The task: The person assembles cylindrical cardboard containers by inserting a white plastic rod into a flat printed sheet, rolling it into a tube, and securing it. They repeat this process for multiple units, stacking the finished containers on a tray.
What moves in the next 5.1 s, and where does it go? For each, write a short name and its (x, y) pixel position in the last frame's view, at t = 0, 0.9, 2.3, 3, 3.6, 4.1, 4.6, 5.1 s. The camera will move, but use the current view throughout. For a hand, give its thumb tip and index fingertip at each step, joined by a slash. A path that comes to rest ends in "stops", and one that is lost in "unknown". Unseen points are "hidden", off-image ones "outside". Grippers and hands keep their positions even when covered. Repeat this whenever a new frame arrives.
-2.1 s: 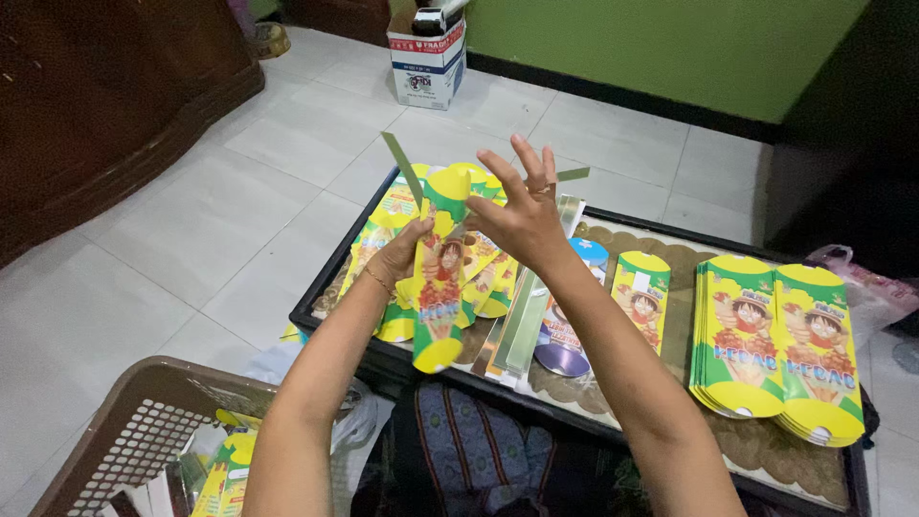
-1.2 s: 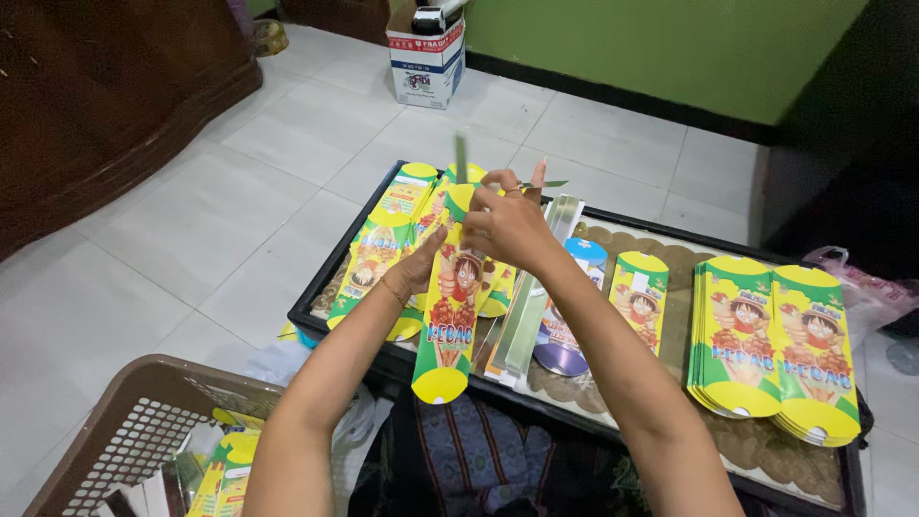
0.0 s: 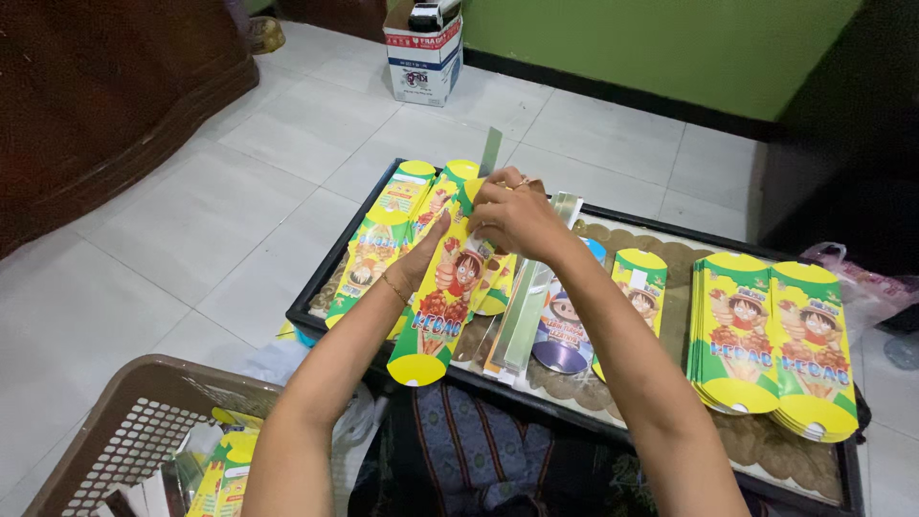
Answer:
yellow-green kebab sleeve: (445, 287) (454, 282) (454, 280) (454, 280) (458, 282) (465, 286) (467, 287) (479, 286)
long white strip: (481, 215) (510, 195) (512, 191) (512, 197) (517, 195) (524, 205) (532, 202) (531, 213)
left hand: (447, 210)/(485, 216) (451, 225)/(499, 230) (459, 218)/(498, 224) (457, 213)/(489, 217) (463, 222)/(499, 226) (468, 234)/(506, 236) (470, 237)/(518, 239) (488, 261)/(513, 258)
right hand: (481, 241)/(478, 231) (517, 179)/(540, 142) (503, 208)/(509, 177) (496, 218)/(505, 196) (505, 205)/(514, 184) (530, 187)/(515, 186) (540, 184)/(524, 171) (539, 190)/(532, 183)

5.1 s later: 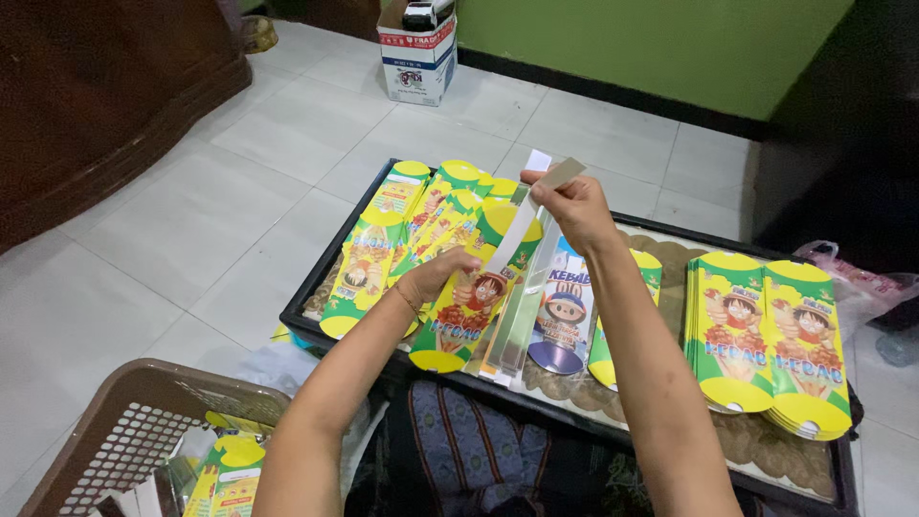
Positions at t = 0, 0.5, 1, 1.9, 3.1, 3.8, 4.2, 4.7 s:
yellow-green kebab sleeve: (475, 287) (489, 278) (493, 270) (493, 265) (477, 267) (466, 264) stops
long white strip: (527, 214) (529, 209) (530, 196) (519, 193) (516, 193) (500, 209) (499, 215) (493, 224)
left hand: (484, 262)/(509, 259) (503, 259)/(479, 210) (507, 245)/(495, 239) (501, 245)/(490, 241) (483, 238)/(476, 206) (468, 214)/(473, 211) stops
right hand: (535, 191)/(528, 184) (530, 184)/(524, 173) (526, 173)/(522, 156) (521, 167)/(522, 162) (516, 183)/(518, 174) (506, 192)/(505, 185) (529, 180)/(526, 171) (511, 199)/(512, 180)

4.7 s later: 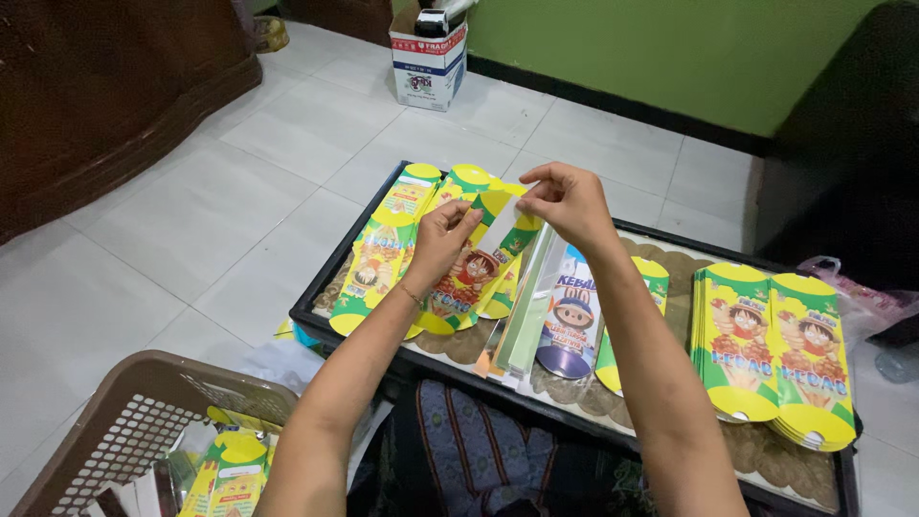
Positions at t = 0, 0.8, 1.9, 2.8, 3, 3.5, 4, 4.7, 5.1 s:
yellow-green kebab sleeve: (472, 264) (477, 265) (482, 258) (501, 232) (500, 237) (499, 240) (499, 240) (506, 224) (499, 228)
long white strip: (503, 225) (497, 238) hidden (508, 193) (508, 192) (507, 196) (507, 195) (503, 184) (501, 178)
left hand: (480, 213)/(483, 213) (487, 217)/(489, 215) (493, 237)/(502, 211) (491, 210)/(494, 201) (487, 203)/(495, 201) (478, 201)/(492, 204) (476, 199)/(492, 203) (517, 225)/(493, 172) (485, 205)/(507, 199)
right hand: (521, 202)/(523, 183) (514, 230)/(516, 203) (516, 231)/(513, 220) (544, 180)/(553, 154) (531, 182)/(528, 166) (517, 192)/(517, 175) (515, 190)/(517, 178) (509, 190)/(512, 185) (508, 194)/(517, 168)

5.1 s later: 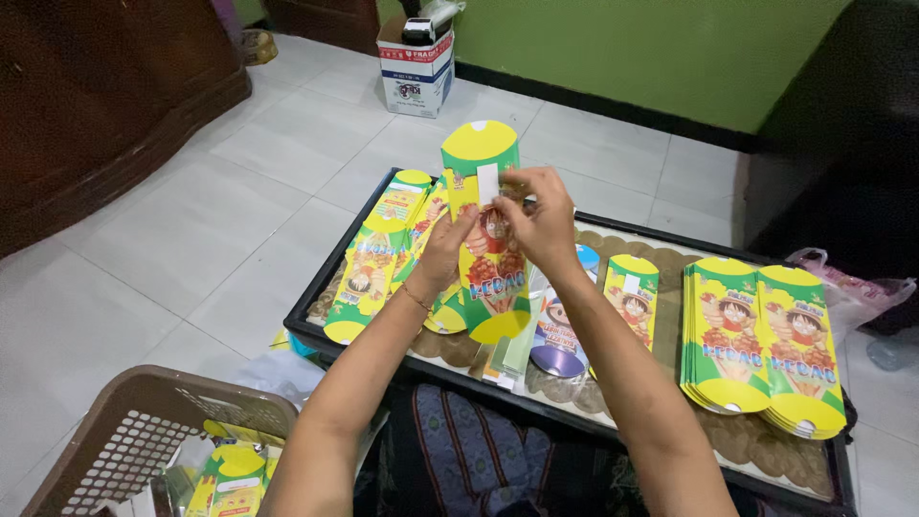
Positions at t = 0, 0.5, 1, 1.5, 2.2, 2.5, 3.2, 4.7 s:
yellow-green kebab sleeve: (488, 233) (495, 249) (517, 249) (581, 252) (587, 307) (598, 315) (630, 324) (656, 334)
long white strip: (488, 184) (511, 197) (534, 199) (594, 205) (592, 267) (604, 275) (639, 283) (660, 291)
left hand: (474, 211)/(496, 204) (489, 215)/(495, 211) (517, 285)/(518, 242) (578, 288)/(573, 253) (591, 319)/(561, 286) (602, 326)/(571, 297) (580, 319)/(571, 289) (482, 267)/(468, 241)
right hand: (496, 199)/(503, 174) (508, 201)/(513, 156) (528, 201)/(548, 147) (596, 243)/(656, 192) (597, 300)/(608, 285) (606, 301)/(609, 298) (587, 326)/(615, 296) (513, 284)/(525, 256)

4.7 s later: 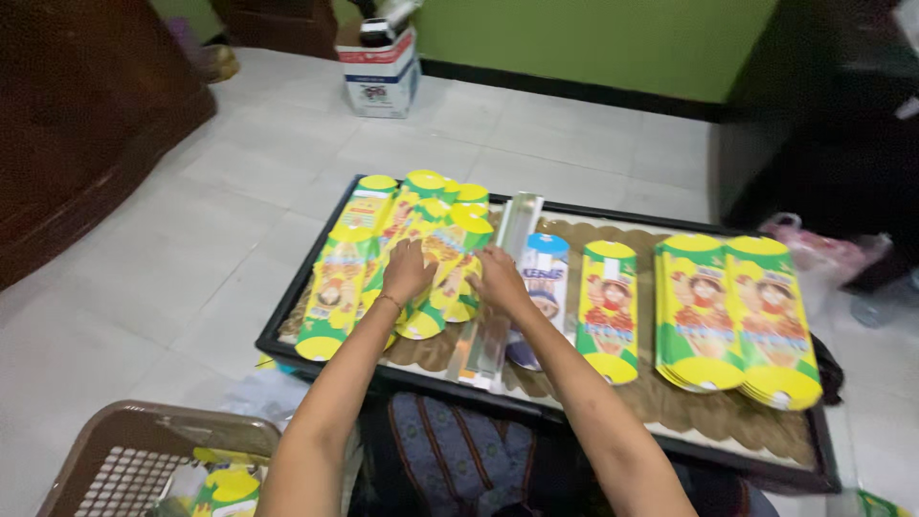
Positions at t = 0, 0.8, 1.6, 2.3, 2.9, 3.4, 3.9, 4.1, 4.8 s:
yellow-green kebab sleeve: (431, 266) (386, 269) (390, 265) (349, 255) (312, 271) (300, 271) (314, 245) (336, 242) (347, 272)
yellow-green kebab sleeve: hidden hidden hidden hidden (416, 266) (414, 267) (399, 235) (389, 251) (375, 268)
left hand: (436, 266)/(419, 242) (409, 319)/(377, 290) (394, 269)/(381, 255) (372, 259)/(364, 245) (327, 272)/(330, 268) (308, 271)/(314, 265) (314, 246)/(326, 237) (345, 244)/(362, 234) (376, 272)/(366, 258)
right hand: (468, 279)/(476, 249) (426, 302)/(410, 271) (441, 251)/(430, 247) (413, 243)/(410, 235) (432, 307)/(394, 260) (422, 279)/(408, 254) (411, 213)/(410, 209) (396, 228)/(399, 228) (404, 248)/(410, 233)

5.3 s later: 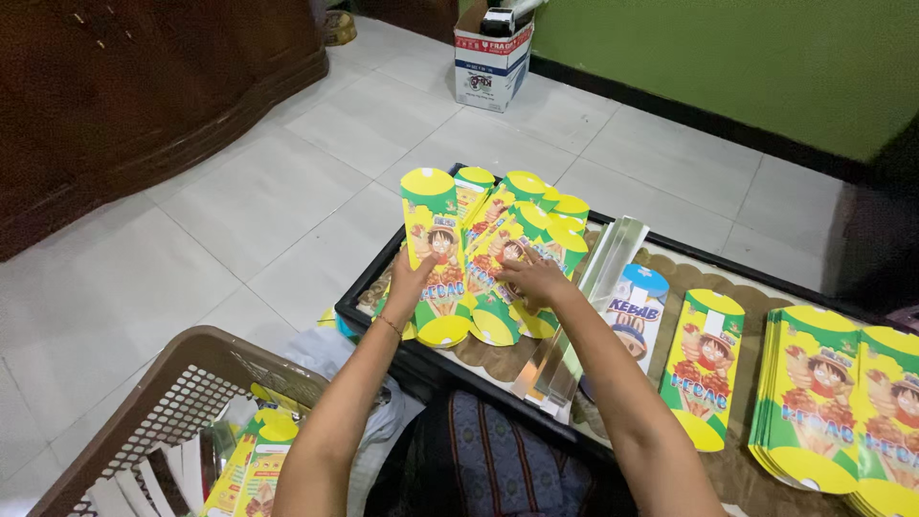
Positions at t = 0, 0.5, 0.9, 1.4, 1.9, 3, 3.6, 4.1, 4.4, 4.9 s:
yellow-green kebab sleeve: (434, 258) (433, 261) (433, 261) (438, 244) (526, 233) (736, 335) (745, 358) (765, 372) (773, 375) (773, 375)
yellow-green kebab sleeve: (437, 257) (436, 260) (436, 261) (443, 243) (539, 236) (737, 336) (747, 359) (767, 373) stops
yellow-green kebab sleeve: (507, 273) (505, 272) (504, 270) (508, 247) (557, 241) (742, 338) (749, 360) (768, 374) stops
left hand: (436, 254)/(433, 244) (429, 261)/(431, 247) (429, 263)/(429, 249) (437, 246)/(436, 232) (516, 225)/(529, 219) (748, 325)/(731, 298) (757, 350)/(726, 315) (777, 359)/(737, 327) (781, 367)/(745, 327) (784, 365)/(742, 316)
right hand: (537, 313)/(497, 279) (534, 312)/(491, 277) (531, 304)/(495, 273) (535, 235)/(533, 226) (580, 219)/(593, 203) (762, 330)/(773, 332) (779, 363)/(782, 353) (770, 405)/(793, 384) (806, 375)/(815, 375) (804, 383)/(823, 374)

